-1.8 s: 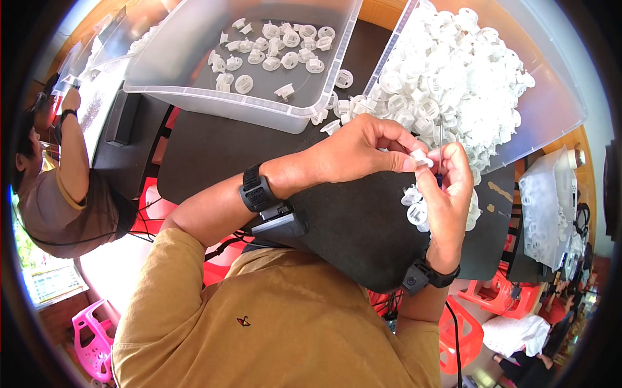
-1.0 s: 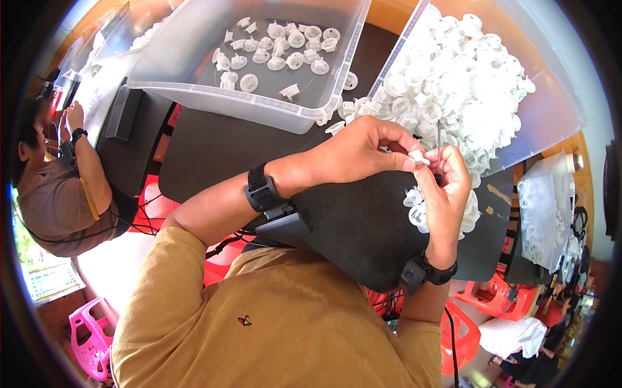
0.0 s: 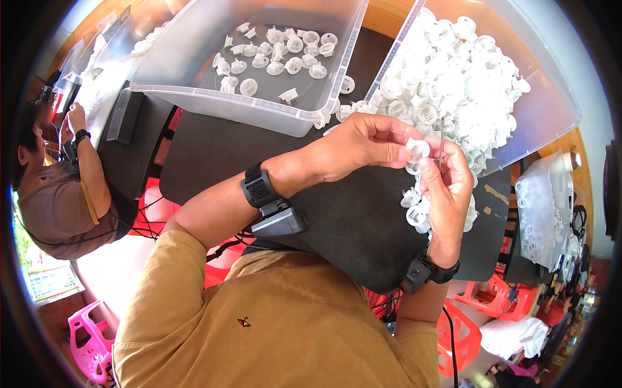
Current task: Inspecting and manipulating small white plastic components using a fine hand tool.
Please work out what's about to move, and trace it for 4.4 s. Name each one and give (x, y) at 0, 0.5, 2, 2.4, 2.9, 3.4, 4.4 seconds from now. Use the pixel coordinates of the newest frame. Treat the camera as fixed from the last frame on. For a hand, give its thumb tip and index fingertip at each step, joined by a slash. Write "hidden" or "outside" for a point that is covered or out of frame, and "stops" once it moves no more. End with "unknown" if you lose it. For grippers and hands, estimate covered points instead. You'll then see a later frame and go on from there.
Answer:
small white plastic cap: (417, 149) (409, 121) stops
thin metal hand tool with blue handle: (441, 152) (421, 141) (421, 142) (424, 143) (422, 143) (420, 142) (433, 145)
left hand: (407, 154)/(418, 136) (397, 125)/(406, 107) (402, 137)/(407, 110) (401, 138)/(407, 112) (402, 139)/(406, 113) (403, 141)/(407, 116) (401, 134)/(410, 111)

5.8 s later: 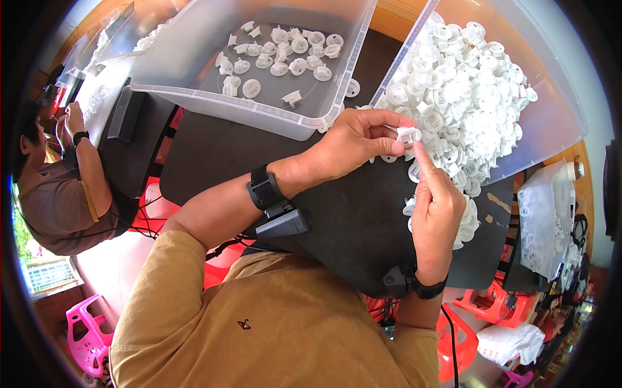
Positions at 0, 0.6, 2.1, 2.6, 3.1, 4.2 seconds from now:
thin metal hand tool with blue handle: (416, 152) (435, 152) (415, 149) stops
left hand: (401, 148)/(411, 126) (403, 148)/(413, 128) (402, 143)/(406, 119) (401, 141)/(405, 115) (403, 146)/(405, 121) (404, 144)/(405, 121)
right hand: (427, 182)/(421, 142) (433, 171)/(432, 140) (423, 172)/(419, 138) stops

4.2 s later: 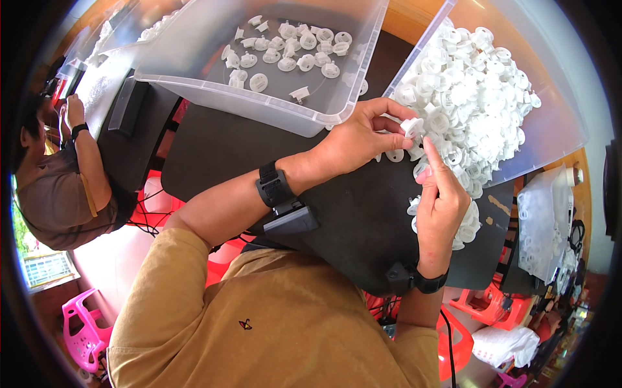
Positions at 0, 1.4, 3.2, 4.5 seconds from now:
small white plastic cap: (395, 154) (395, 154) (395, 150) (430, 158)
thin metal hand tool with blue handle: (425, 149) hidden hidden (459, 164)
left hand: (411, 144)/(412, 121) (407, 149)/(410, 127) (360, 41)/(387, 21) (422, 166)/(429, 149)
right hand: (430, 175)/(427, 139) (429, 179)/(419, 143) (403, 160)/(406, 143) (434, 167)/(435, 158)

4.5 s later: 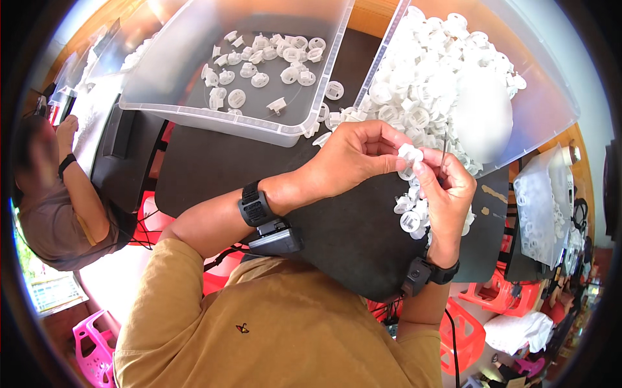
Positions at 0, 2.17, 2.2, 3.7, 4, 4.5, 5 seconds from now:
small white plastic cap: (410, 155) (409, 157) (410, 156) (399, 124) (399, 126) stops
thin metal hand tool with blue handle: (443, 157) (429, 164) (430, 164) (408, 145) stops
left hand: (403, 164)/(410, 146) (400, 168)/(410, 152) (401, 168)/(411, 151) (390, 136)/(397, 113) (391, 139)/(398, 115) stops
right hand: (417, 163)/(418, 154) (411, 161)/(413, 160) (412, 160)/(415, 159) (421, 169)/(413, 138) stops

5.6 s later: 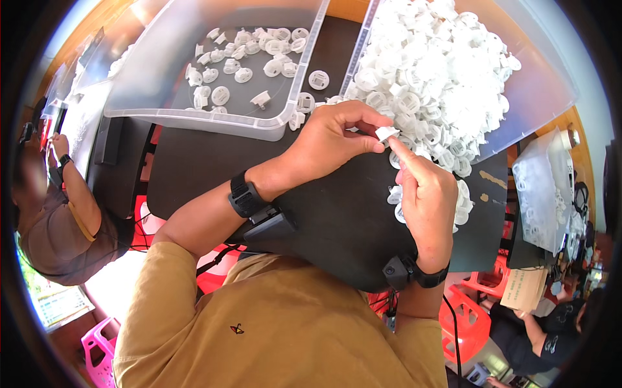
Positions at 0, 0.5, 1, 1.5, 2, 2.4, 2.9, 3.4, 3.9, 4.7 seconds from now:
small white plastic cap: (387, 134) (395, 131) (389, 143) (402, 145) (391, 129) (384, 118) (385, 118) (385, 121) (387, 127) (390, 127)
thin metal hand tool with blue handle: (413, 139) (424, 143) (414, 146) (429, 147) (430, 135) (407, 137) (398, 136) (397, 137) (396, 140) (437, 151)
left hand: (376, 145)/(389, 123) (385, 135)/(395, 115) (388, 141)/(394, 134) (393, 148)/(406, 134) (385, 140)/(396, 119) (380, 129)/(387, 107) (378, 132)/(386, 108) (378, 133)/(386, 111) (379, 138)/(386, 118) (383, 137)/(390, 119)
right hand: (408, 171)/(395, 138) (407, 149)/(418, 120) (397, 149)/(400, 139) (409, 149)/(410, 142) (427, 149)/(421, 124) (415, 155)/(409, 124) (411, 158)/(402, 126) (412, 160)/(403, 125) (411, 168)/(402, 130) (417, 154)/(425, 129)

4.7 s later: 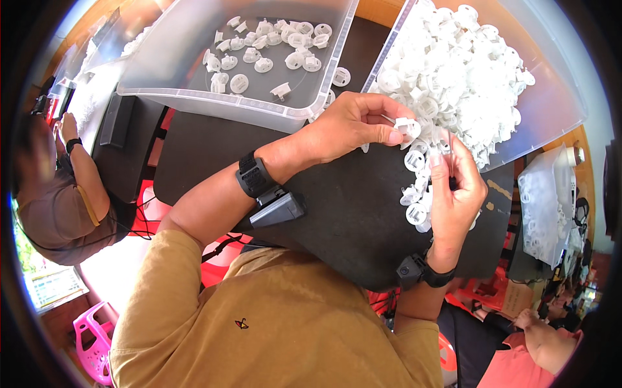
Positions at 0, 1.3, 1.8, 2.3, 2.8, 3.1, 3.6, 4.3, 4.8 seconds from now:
small white plastic cap: (407, 129) (404, 119) (404, 119) (404, 129) (404, 120) (406, 123) (406, 120) (430, 143) hidden
small white plastic cap: (414, 161) (414, 161) (414, 161) (414, 161) (414, 161) (414, 161) (414, 161) (414, 161) (406, 145)
thin metal hand tool with blue handle: (451, 155) (411, 135) (411, 136) (412, 137) (412, 137) (423, 143) (440, 152) (463, 166) hidden
left hand: (401, 138)/(407, 120) (394, 129)/(402, 107) (394, 131)/(402, 109) (395, 138)/(405, 120) (395, 129)/(401, 108) (397, 133)/(403, 113) (397, 132)/(402, 111) (419, 156)/(428, 128) (296, 60)/(323, 14)
right hand: (431, 157)/(441, 134) (427, 160)/(417, 127) (421, 165)/(412, 128) (421, 173)/(411, 137) (430, 164)/(419, 129) (420, 166)/(413, 129) (417, 165)/(415, 126) (443, 153)/(453, 130) (406, 152)/(411, 135)

